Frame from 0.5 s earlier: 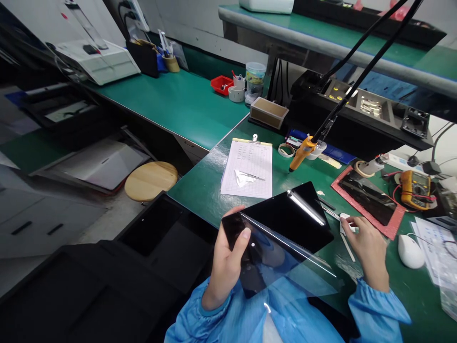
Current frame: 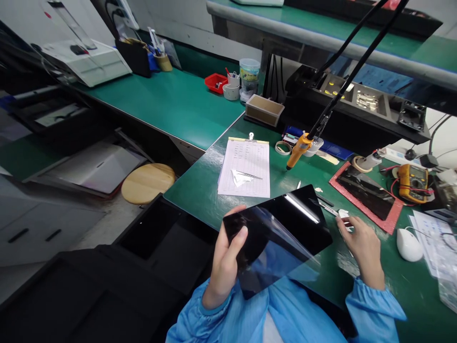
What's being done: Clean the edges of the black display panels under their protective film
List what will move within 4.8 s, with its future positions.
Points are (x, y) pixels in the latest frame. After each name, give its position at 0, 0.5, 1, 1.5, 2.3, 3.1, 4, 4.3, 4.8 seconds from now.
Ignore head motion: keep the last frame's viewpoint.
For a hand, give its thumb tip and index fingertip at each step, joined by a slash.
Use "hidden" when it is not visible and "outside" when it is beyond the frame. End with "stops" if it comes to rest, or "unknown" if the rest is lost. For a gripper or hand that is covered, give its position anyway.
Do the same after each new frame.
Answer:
black display panel: (277, 239) (266, 240) (265, 240) stops
white pen-shaped tool: (298, 185) (298, 185) (298, 185) (299, 189) (295, 207) stops
clear protective film: (275, 250) (265, 243) (265, 240) (265, 239) (262, 241) stops
right hand: (335, 213)/(337, 225) (333, 212)/(331, 218) (299, 197)/(300, 192) (293, 186)/(289, 188) (268, 206)/(275, 215) (270, 209)/(280, 219) stops

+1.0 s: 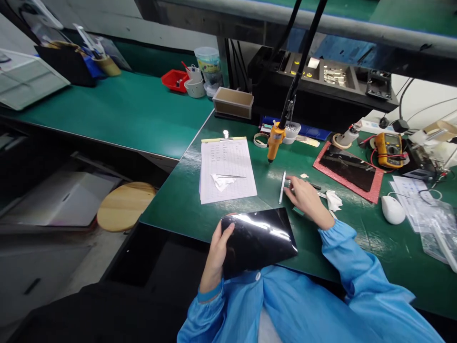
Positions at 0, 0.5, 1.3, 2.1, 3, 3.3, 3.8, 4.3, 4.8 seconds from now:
white pen-shaped tool: (282, 188) (278, 187) (274, 210) stops
right hand: (286, 188)/(286, 182) (277, 180)/(274, 181) (254, 206)/(264, 213) (258, 209)/(270, 216) stops

